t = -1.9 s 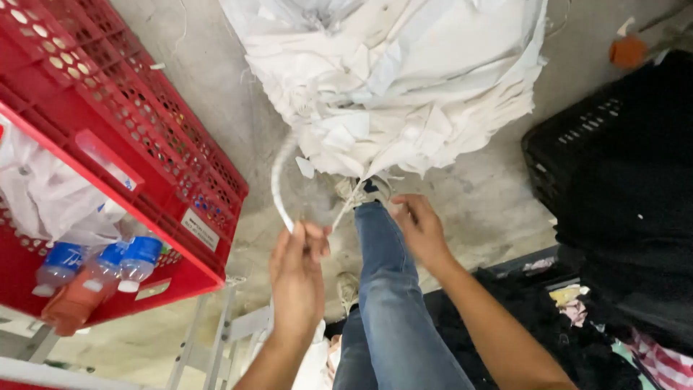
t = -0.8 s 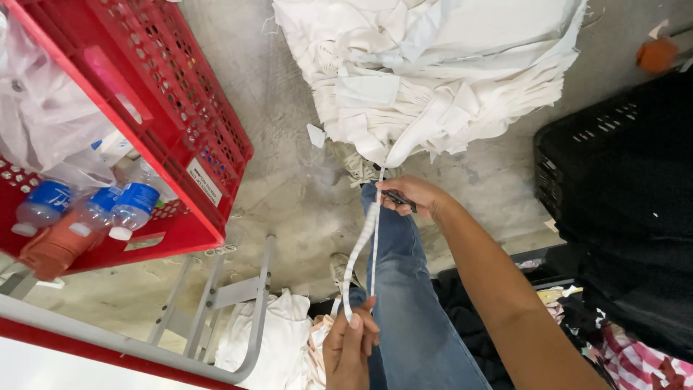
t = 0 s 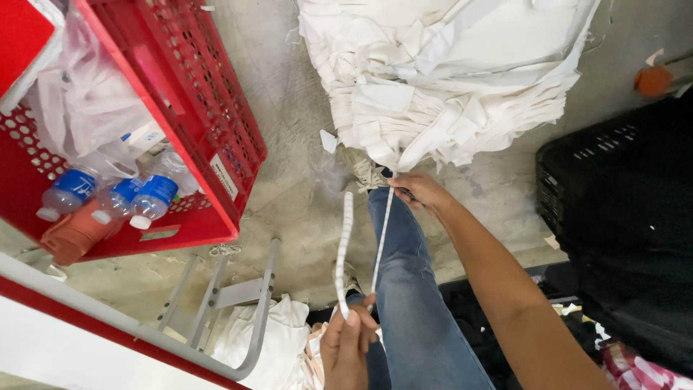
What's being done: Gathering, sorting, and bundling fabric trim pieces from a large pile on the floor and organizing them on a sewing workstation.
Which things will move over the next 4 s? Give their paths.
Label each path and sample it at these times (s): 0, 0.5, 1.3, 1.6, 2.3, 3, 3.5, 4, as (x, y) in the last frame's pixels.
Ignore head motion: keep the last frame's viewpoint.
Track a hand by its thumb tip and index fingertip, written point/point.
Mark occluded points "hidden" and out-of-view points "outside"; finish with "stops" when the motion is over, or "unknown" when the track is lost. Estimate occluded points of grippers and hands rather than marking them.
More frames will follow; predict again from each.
white striped fabric tie strip: (376, 276) (325, 264) (127, 270) (165, 351) outside outside outside outside
black thread snips: (404, 193) (419, 207) (434, 209) (436, 241) outside (287, 374) outside outside
long white red-edged side table: (76, 347) (76, 347) (76, 347) (76, 347) (76, 347) outside outside outside
left hand: (353, 311)/(378, 325) (268, 285)/(295, 289) (140, 280)/(169, 285) (210, 389)/outside outside outside outside outside
right hand: (385, 179)/(399, 195) (401, 190)/(410, 212) (420, 188)/(427, 211) (425, 216)/(421, 235) outside (259, 387)/outside outside outside

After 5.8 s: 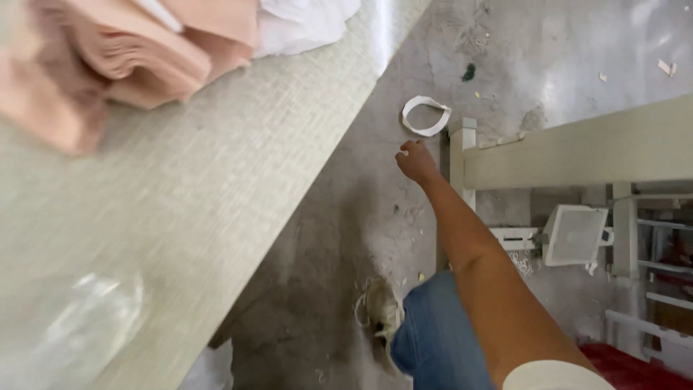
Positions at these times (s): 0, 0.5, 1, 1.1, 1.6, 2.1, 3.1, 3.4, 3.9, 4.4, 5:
white fabric loop: (426, 116) (438, 113) (418, 138) (421, 177) hidden hidden outside outside hidden hidden hidden
right hand: (399, 156)/(402, 150) (408, 142)/(409, 135) (451, 146)/(449, 143) (448, 197)/(447, 182) outside unknown

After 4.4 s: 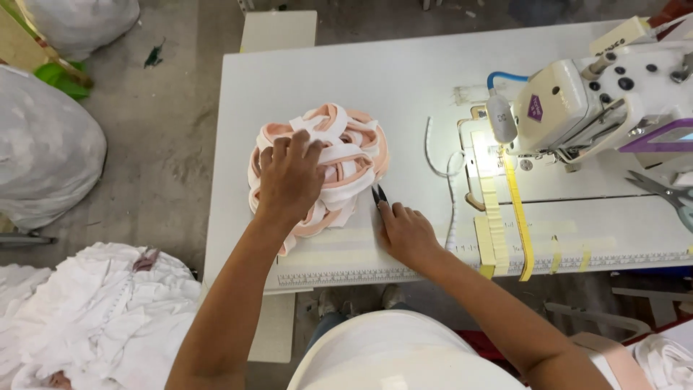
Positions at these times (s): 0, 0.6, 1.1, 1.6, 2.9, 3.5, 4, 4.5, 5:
white striped fabric tie strip: (449, 179) (449, 179) (449, 179) (449, 179) (449, 179) (424, 178) (306, 33) (394, 95) (484, 136)
black thread snips: (380, 198) (479, 196) (442, 199) stops
bunch of peach and white fabric loops: (309, 141) (136, 129) (280, 139) (195, 112) (225, 145) (196, 171) (240, 106) (298, 60) (454, 76)
left hand: (320, 167)/(315, 144) (164, 97)/(166, 81) (274, 156)/(276, 150) (218, 80)/(229, 38) (244, 72)/(250, 46) (238, 146)/(241, 116) (272, 49)/(282, 16) (358, 11)/outside unknown
right hand: (384, 229)/(383, 207) (486, 209)/(492, 197) (337, 139)/(331, 130) (303, 102)/(286, 99) (284, 109)/(251, 91) (424, 172)/(429, 168) (304, 93)/(302, 99) (415, 125)/(414, 131) (496, 178)/(489, 173)

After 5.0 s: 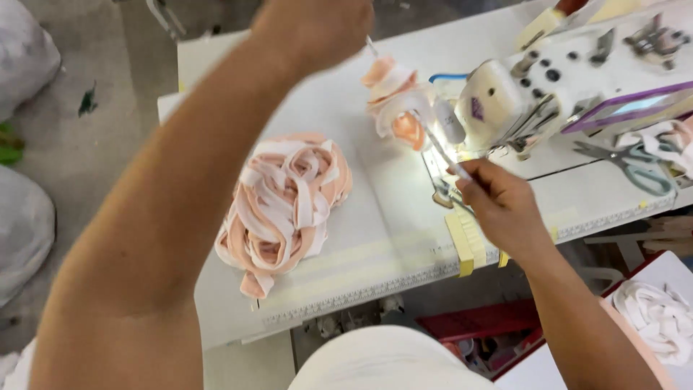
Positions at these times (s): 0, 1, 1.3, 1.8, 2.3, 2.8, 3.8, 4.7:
white striped fabric tie strip: (439, 146) (416, 240) (416, 240) (416, 240) (416, 240) (416, 240) (416, 240) (408, 233)
bunch of peach and white fabric loops: (396, 100) (315, 166) (315, 166) (315, 166) (315, 166) (315, 166) (315, 166) (395, 168)
bunch of peach and white fabric loops: hidden (184, 208) (183, 226) (188, 244) (198, 200) (174, 207) (313, 179) (353, 202)
right hand: (458, 187)/(451, 182) (339, 160)/(338, 163) (313, 184)/(303, 191) (280, 201)/(269, 177) (269, 150)/(258, 125) (272, 191)/(223, 168) (344, 171)/(339, 169) (409, 237)/(415, 239)

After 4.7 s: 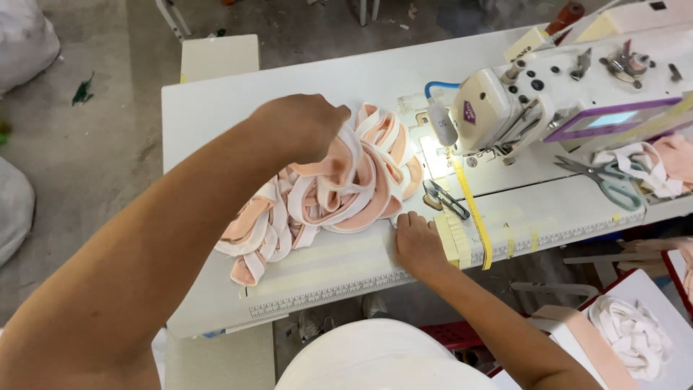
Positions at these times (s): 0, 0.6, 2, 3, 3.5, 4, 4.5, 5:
white striped fabric tie strip: (396, 221) (427, 55) (302, 247) stops
bunch of peach and white fabric loops: (388, 146) (402, 162) (359, 134) stops
bunch of peach and white fabric loops: (346, 184) (357, 166) (298, 133) stops
bunch of peach and white fabric loops: hidden hidden (250, 194) (253, 178) (193, 185) (202, 206) (210, 211) (213, 213)
left hand: (317, 152)/(333, 121) outside (289, 234)/(256, 200) (218, 187)/(217, 174) (177, 158)/(198, 139) (162, 180)/(174, 162) (218, 214)/(207, 173) (217, 236)/(209, 200)
right hand: (397, 229)/(403, 231) (456, 23)/(458, 38) (303, 203)/(299, 190) (306, 145)/(306, 138) (275, 173)/(238, 156) (260, 154)/(244, 158) (259, 204)/(228, 178) (241, 203)/(228, 185)

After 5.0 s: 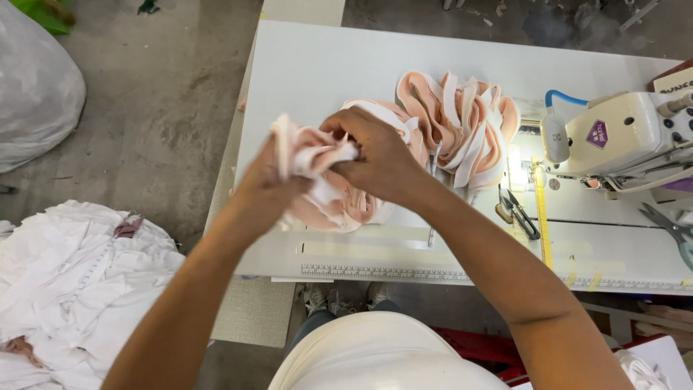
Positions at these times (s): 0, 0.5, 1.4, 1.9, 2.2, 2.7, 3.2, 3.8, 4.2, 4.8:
bunch of peach and white fabric loops: (309, 163) (253, 186) (216, 179) (263, 190) (287, 164) (254, 198) (186, 198) (227, 203) (292, 196) (262, 204)
left hand: (309, 187)/(308, 148) (248, 181)/(242, 149) (237, 170)/(225, 142) (262, 169)/(251, 151) (326, 198)/(295, 144) (252, 179)/(238, 172) (155, 185)/(156, 183) (215, 186)/(207, 184) (313, 192)/(291, 143) (275, 204)/(242, 177)
right hand: (337, 160)/(330, 138) (368, 166)/(362, 161) (370, 173)/(342, 152) (344, 179)/(342, 170) (312, 172)/(298, 162) (325, 210)/(318, 166) (382, 150)/(370, 131) (378, 124)/(362, 131) (292, 172)/(281, 178) (391, 124)/(400, 113)

